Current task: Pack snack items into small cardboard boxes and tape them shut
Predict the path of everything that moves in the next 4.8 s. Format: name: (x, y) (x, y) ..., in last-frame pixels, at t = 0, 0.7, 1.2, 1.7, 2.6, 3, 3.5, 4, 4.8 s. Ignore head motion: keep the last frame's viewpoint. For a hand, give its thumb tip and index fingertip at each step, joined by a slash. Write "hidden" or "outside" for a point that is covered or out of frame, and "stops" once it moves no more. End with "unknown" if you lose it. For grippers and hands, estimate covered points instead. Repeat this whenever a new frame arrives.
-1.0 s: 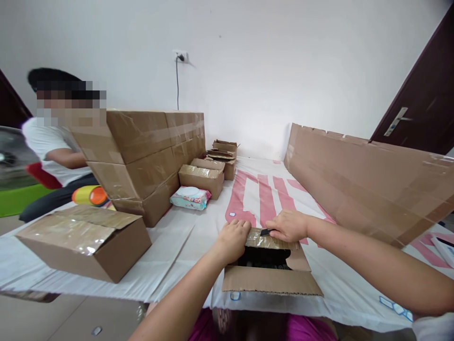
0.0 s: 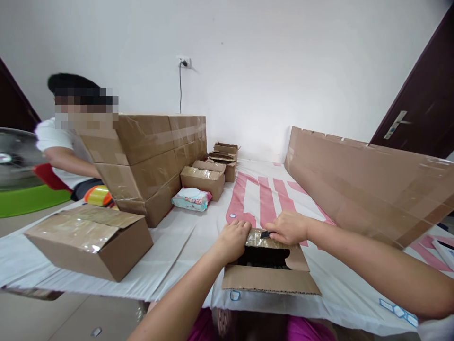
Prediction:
green utility knife: (268, 235) (267, 232) (269, 238) (332, 283) (326, 279) stops
right hand: (271, 234)/(271, 232) (271, 234)/(270, 231) (273, 238)/(273, 236) (303, 253)/(302, 252) (263, 235)/(262, 238) (261, 237)/(259, 235) (262, 234)/(259, 239) (263, 234)/(261, 237) (263, 239)/(257, 234)

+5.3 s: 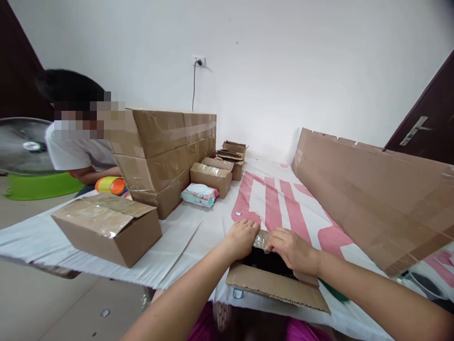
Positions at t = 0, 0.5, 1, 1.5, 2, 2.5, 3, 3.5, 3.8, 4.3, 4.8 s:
small cardboard box: (273, 273) (273, 270) (276, 275) (275, 276) (273, 275) (273, 272) (271, 268) (287, 273) (279, 270) stops
strip of clear tape: hidden (286, 248) (299, 250) (293, 244) (303, 249) (379, 261) (362, 309) hidden hidden hidden hidden
left hand: (249, 241)/(257, 234) (248, 241)/(257, 235) (250, 242)/(259, 237) (250, 243)/(259, 238) (250, 241)/(259, 239) (250, 239)/(259, 238) (263, 238)/(260, 225) (251, 292)/(257, 257) (250, 250)/(249, 232) (250, 252)/(252, 243) (249, 252)/(252, 243)
right hand: (276, 248)/(270, 255) (300, 253)/(293, 262) (305, 245)/(307, 255) (290, 234)/(290, 238) (302, 237)/(300, 243) (376, 258)/(373, 263) (374, 336)/(367, 325) (358, 337)/(356, 306) (361, 314)/(357, 308) (363, 301)/(356, 292) (311, 270)/(300, 263)

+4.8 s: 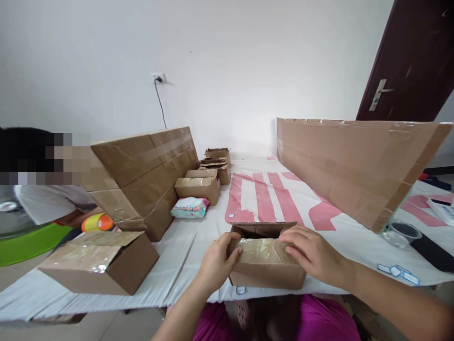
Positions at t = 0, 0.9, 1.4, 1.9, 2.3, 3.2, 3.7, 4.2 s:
strip of yellowish tape: (277, 250) hidden hidden (272, 254) (279, 255) (369, 281) (356, 266) (355, 267)
left hand: (238, 247)/(240, 239) (238, 250)/(242, 243) (255, 240)/(259, 249) (256, 239)/(261, 245) (256, 240)/(260, 249) (259, 241)/(261, 250) (258, 241)/(261, 244) (248, 276)/(254, 265)
right hand: (289, 247)/(279, 244) (266, 243)/(262, 245) (268, 251)/(264, 250) (276, 246)/(264, 240) (289, 259)/(288, 271) (386, 287)/(387, 292) (364, 275)/(362, 271) (367, 272)/(353, 254)

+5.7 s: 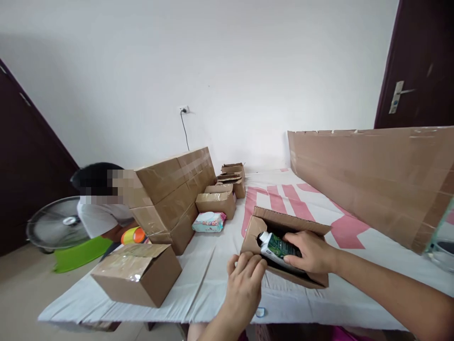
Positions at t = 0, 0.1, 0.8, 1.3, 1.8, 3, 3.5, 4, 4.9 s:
small cardboard box: (285, 248) (284, 246) (262, 211) (262, 209) (262, 209) (248, 206) (204, 249) (212, 266) (219, 238)
green and white drink carton: (281, 251) (283, 246) (291, 244) (263, 228) (268, 232) (259, 236) stops
left hand: (260, 268)/(267, 269) (259, 261)/(265, 262) (256, 217)/(258, 213) (262, 227)/(253, 221) (266, 240)/(256, 227) (237, 213)/(242, 211) (200, 248)/(185, 236) (215, 303)/(206, 296) (232, 271)/(223, 252)
right hand: (286, 258)/(288, 252) (288, 244)/(286, 243) (289, 242)/(287, 238) (271, 227)/(274, 220) (278, 238)/(279, 226) (269, 241)/(270, 231) stops

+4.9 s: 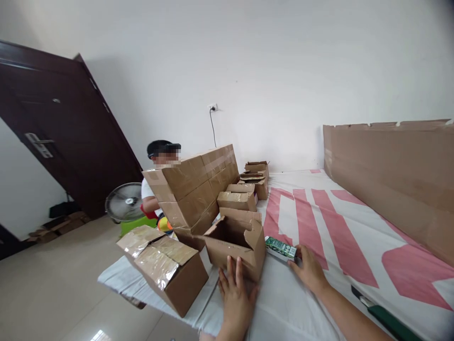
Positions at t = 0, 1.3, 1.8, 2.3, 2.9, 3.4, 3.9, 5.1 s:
small cardboard box: (236, 244) (232, 215) (237, 206) stops
green and white drink carton: (281, 249) (281, 249) (281, 249) (287, 251) (240, 224) stops
small taped cardboard box: (171, 272) (171, 272) (171, 272) (171, 272) (171, 272) (170, 278) (276, 282) (261, 280)
small taped cardboard box: (139, 242) (139, 242) (139, 242) (139, 242) (139, 242) (139, 242) (139, 242) (174, 291)
small taped cardboard box: (238, 199) (242, 190) (244, 183) stops
left hand: (247, 284)/(239, 260) (249, 235)/(236, 234) (247, 225)/(242, 222) (286, 263)/(288, 243) (269, 282)/(273, 256) (177, 294)/(175, 271) (242, 334)/(234, 277) (135, 319)/(145, 309)
right hand: (291, 260)/(294, 250) (291, 260)/(293, 250) (291, 260)/(293, 250) (291, 260)/(294, 249) (294, 258)/(294, 254) (292, 261)/(294, 263) stops

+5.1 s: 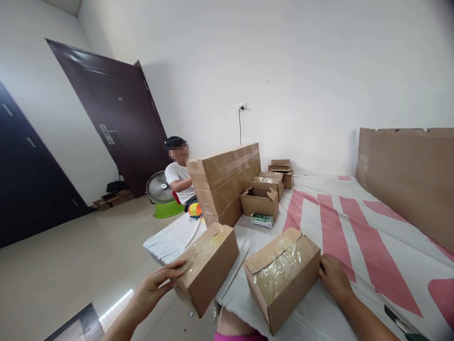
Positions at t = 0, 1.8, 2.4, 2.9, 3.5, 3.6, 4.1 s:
green utility knife: (401, 325) hidden (401, 287) (311, 261) (424, 301) (442, 314) (397, 279)
small taped cardboard box: (284, 275) (323, 300) (321, 295) (307, 298) (315, 291) stops
small taped cardboard box: (207, 265) (222, 242) stops
left hand: (178, 279)/(184, 275) (270, 298)/(277, 248) (282, 271)/(277, 255) (282, 274)/(283, 261) (282, 271)/(283, 262) (282, 272)/(283, 262) (271, 261)/(283, 254)
right hand: (319, 264)/(316, 266) (385, 308)/(381, 305) (415, 288)/(400, 276) (308, 278)/(290, 267) (396, 296)/(376, 299) (401, 297)/(382, 302) (408, 274)/(398, 266)

